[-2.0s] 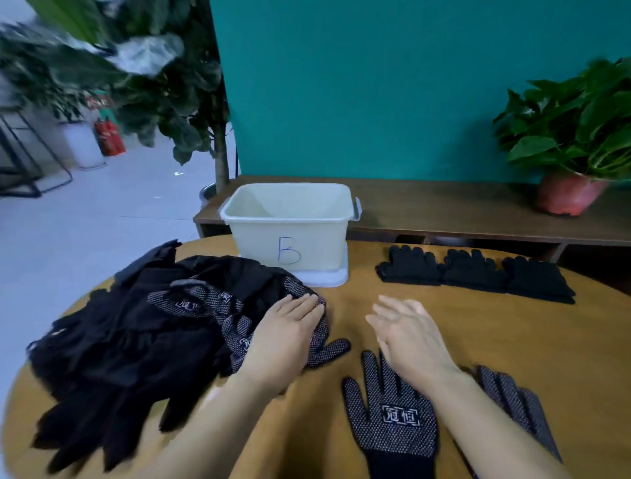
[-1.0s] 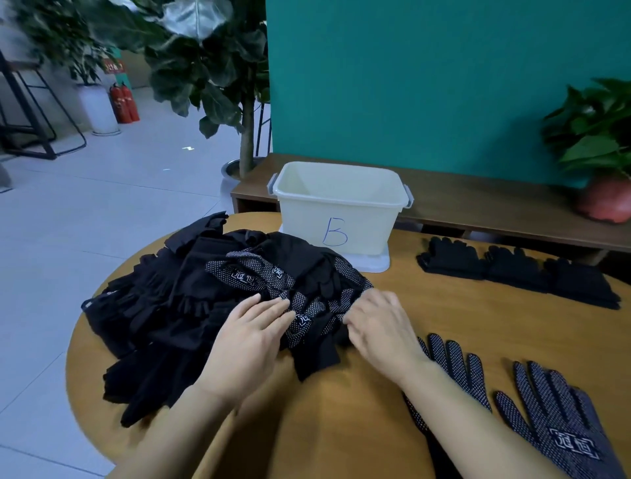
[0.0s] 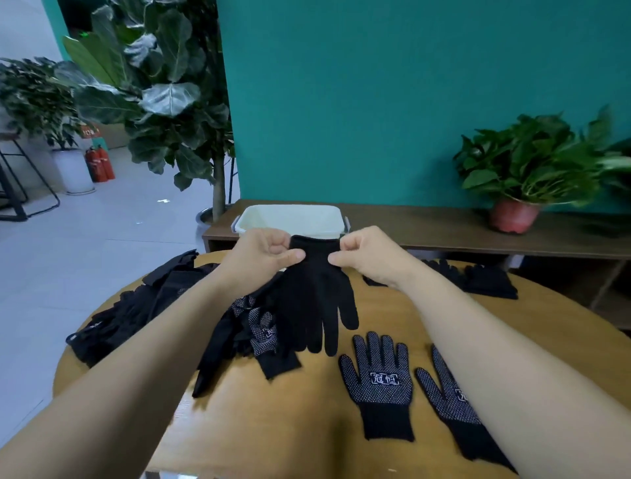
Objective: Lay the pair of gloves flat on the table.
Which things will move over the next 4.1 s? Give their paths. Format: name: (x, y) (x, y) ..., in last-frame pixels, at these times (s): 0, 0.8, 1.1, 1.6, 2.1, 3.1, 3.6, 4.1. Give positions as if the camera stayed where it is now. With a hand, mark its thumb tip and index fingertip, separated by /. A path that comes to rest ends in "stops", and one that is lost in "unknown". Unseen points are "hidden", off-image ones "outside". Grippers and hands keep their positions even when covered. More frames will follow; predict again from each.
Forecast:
black dotted work glove: (317, 291) (368, 295) (411, 318) (456, 304) (460, 299) (471, 368) (473, 385) (472, 391)
left hand: (303, 255)/(278, 263) (364, 273)/(373, 266) (405, 294)/(402, 296) (444, 283)/(435, 284) (450, 277)/(441, 273) (462, 401)/(450, 400) (448, 428)/(459, 409) (453, 416)/(460, 418)
right hand: (329, 258)/(352, 264) (386, 262)/(390, 254) (424, 291)/(428, 299) (473, 285)/(474, 293) (479, 279)/(480, 291) (489, 397)/(507, 405) (487, 446)/(478, 417) (492, 467)/(474, 424)

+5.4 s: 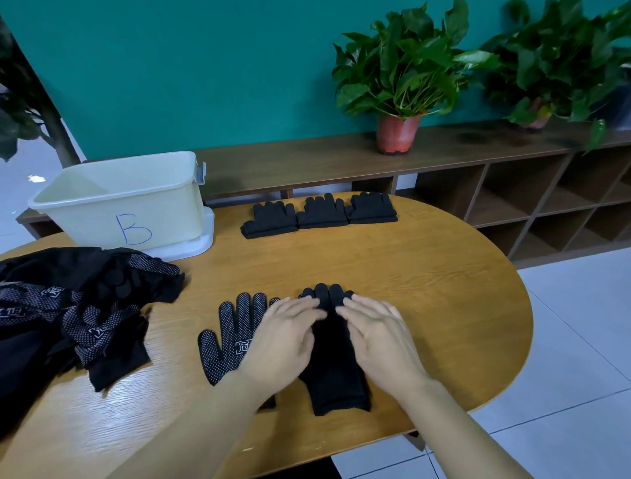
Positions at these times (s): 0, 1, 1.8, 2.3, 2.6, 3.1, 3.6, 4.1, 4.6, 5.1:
black dotted work glove: (333, 354) (324, 341) (327, 331) (327, 315) (328, 309) (310, 269) (293, 252) (280, 263) stops
left hand: (305, 326)/(328, 311) (330, 396)/(305, 336) (311, 353)/(315, 345) (310, 320)/(295, 298) (319, 338)/(317, 307) (311, 300)/(306, 272) (282, 274)/(279, 247) (146, 338)/(153, 296) (12, 368)/(43, 352) (46, 378)/(68, 356)
right hand: (354, 322)/(339, 306) (327, 369)/(331, 321) (356, 365)/(346, 340) (348, 306)/(353, 301) (346, 328)/(341, 307) (326, 286)/(312, 266) (312, 264)/(298, 246) (205, 294)/(192, 294) (108, 364)/(103, 359) (112, 372)/(115, 372)

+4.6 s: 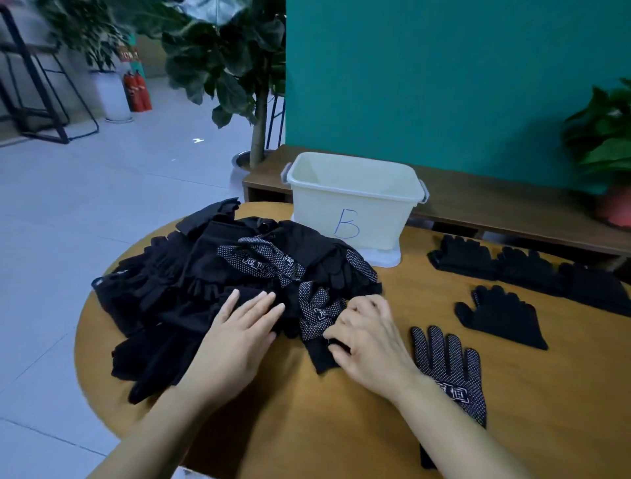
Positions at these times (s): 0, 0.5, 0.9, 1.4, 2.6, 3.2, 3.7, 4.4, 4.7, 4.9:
black dotted work glove: (319, 324) (320, 323) (320, 291) (393, 262) (424, 275) (447, 304) (544, 333) (547, 321) (537, 361) (501, 413)
left hand: (276, 324)/(278, 313) (284, 341)/(292, 325) (327, 262)/(327, 262) (399, 211)/(369, 234) (440, 268)/(453, 253) (484, 290)/(495, 276) (590, 300)/(600, 320) (616, 298)/outside (583, 368)/(614, 372) (547, 465)/(564, 466)
right hand: (331, 351)/(326, 344) (331, 360)/(328, 361) (334, 255)/(331, 255) (424, 216)/(457, 242) (486, 238)/(479, 230) (511, 289)/(559, 312) (606, 298)/outside outside outside outside/(588, 474)

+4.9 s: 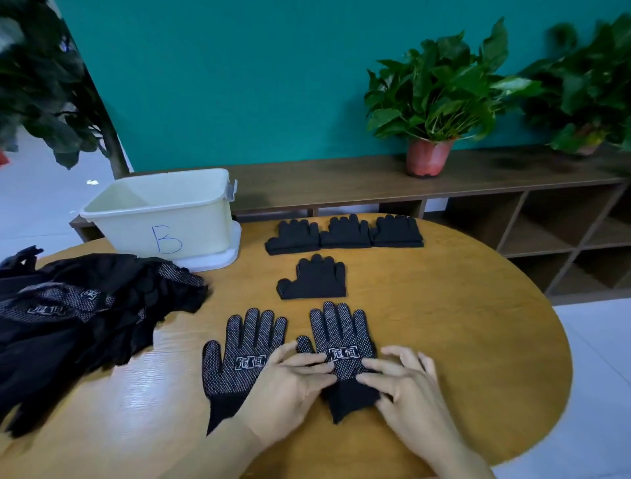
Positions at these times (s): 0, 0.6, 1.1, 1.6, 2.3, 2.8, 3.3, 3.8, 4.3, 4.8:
black dotted work glove: hidden hidden hidden (99, 283) (92, 273) (14, 253) (90, 301) (291, 291) (337, 245) (332, 272)
left hand: (323, 394)/(339, 388) (337, 395)/(330, 339) (308, 365)/(295, 326) (147, 343)/(149, 311) (63, 303)/(72, 287) (50, 245)/(62, 245) (130, 273)/(141, 281) (289, 266)/(285, 285) (328, 232)/(326, 247) (325, 272)/(314, 288)
right hand: (373, 416)/(351, 387) (341, 364)/(353, 329) (320, 348)/(330, 309) (214, 329)/(210, 309) (128, 287)/(128, 291) (71, 238)/(67, 243) (151, 268)/(153, 286) (307, 260)/(314, 266) (346, 234)/(355, 239) (349, 276)/(359, 292)

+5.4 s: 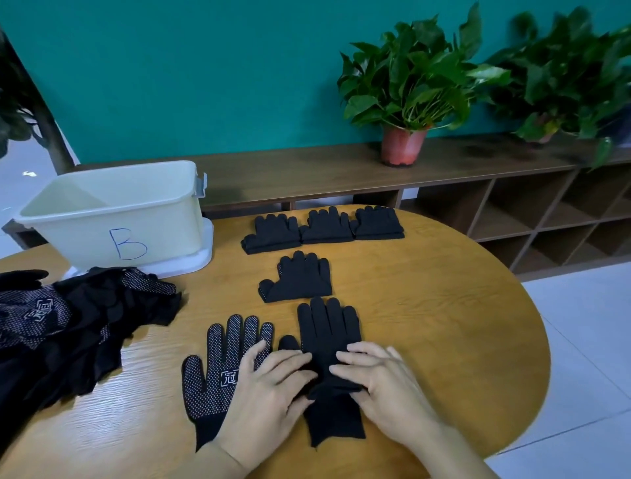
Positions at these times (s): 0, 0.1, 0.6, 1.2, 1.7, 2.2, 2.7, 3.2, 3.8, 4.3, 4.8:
black dotted work glove: (328, 348) (328, 352) (329, 358) (329, 377) (327, 369) (332, 370) (327, 364) (328, 375) (333, 355) (332, 350) (333, 343)
left hand: (312, 405)/(317, 383) (307, 417)/(317, 387) (304, 411)/(320, 391) (288, 367)/(296, 343) (335, 375)/(299, 353) (331, 354)/(318, 308) (347, 446)/(329, 397) (323, 427)/(322, 407) (310, 358)/(302, 323) (339, 390)/(329, 336) (324, 391)/(324, 359)
right hand: (344, 381)/(321, 355) (346, 386)/(319, 359) (367, 445)/(327, 399) (361, 368)/(347, 342) (330, 359)/(326, 316) (328, 339)/(323, 304) (348, 365)/(340, 325) (346, 414)/(333, 368) (351, 351)/(355, 329) (332, 374)/(341, 338) (337, 365)/(329, 356)

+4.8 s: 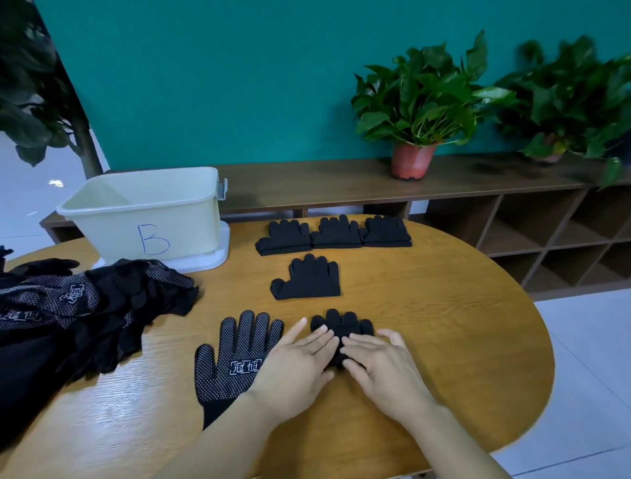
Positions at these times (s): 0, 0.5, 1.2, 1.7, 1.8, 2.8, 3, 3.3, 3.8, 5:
black dotted work glove: (340, 333) (330, 323) (308, 219) (309, 246) (309, 252) (308, 263) (313, 268) (310, 262) (394, 261) (413, 257)
left hand: (329, 383)/(330, 354) (290, 360)/(310, 328) (296, 220)/(308, 200) (277, 272)/(294, 249) (280, 277)/(295, 253) (276, 289)/(293, 272) (278, 301)/(293, 285) (295, 290)/(304, 270) (376, 285)/(384, 262) (261, 280)/(267, 245)
right hand: (342, 357)/(335, 350) (359, 364)/(350, 338) (327, 224)/(319, 211) (331, 275)/(324, 250) (333, 280)/(325, 254) (329, 285)/(327, 279) (331, 297)/(329, 290) (321, 288)/(318, 276) (400, 284)/(397, 284) (329, 274)/(320, 252)

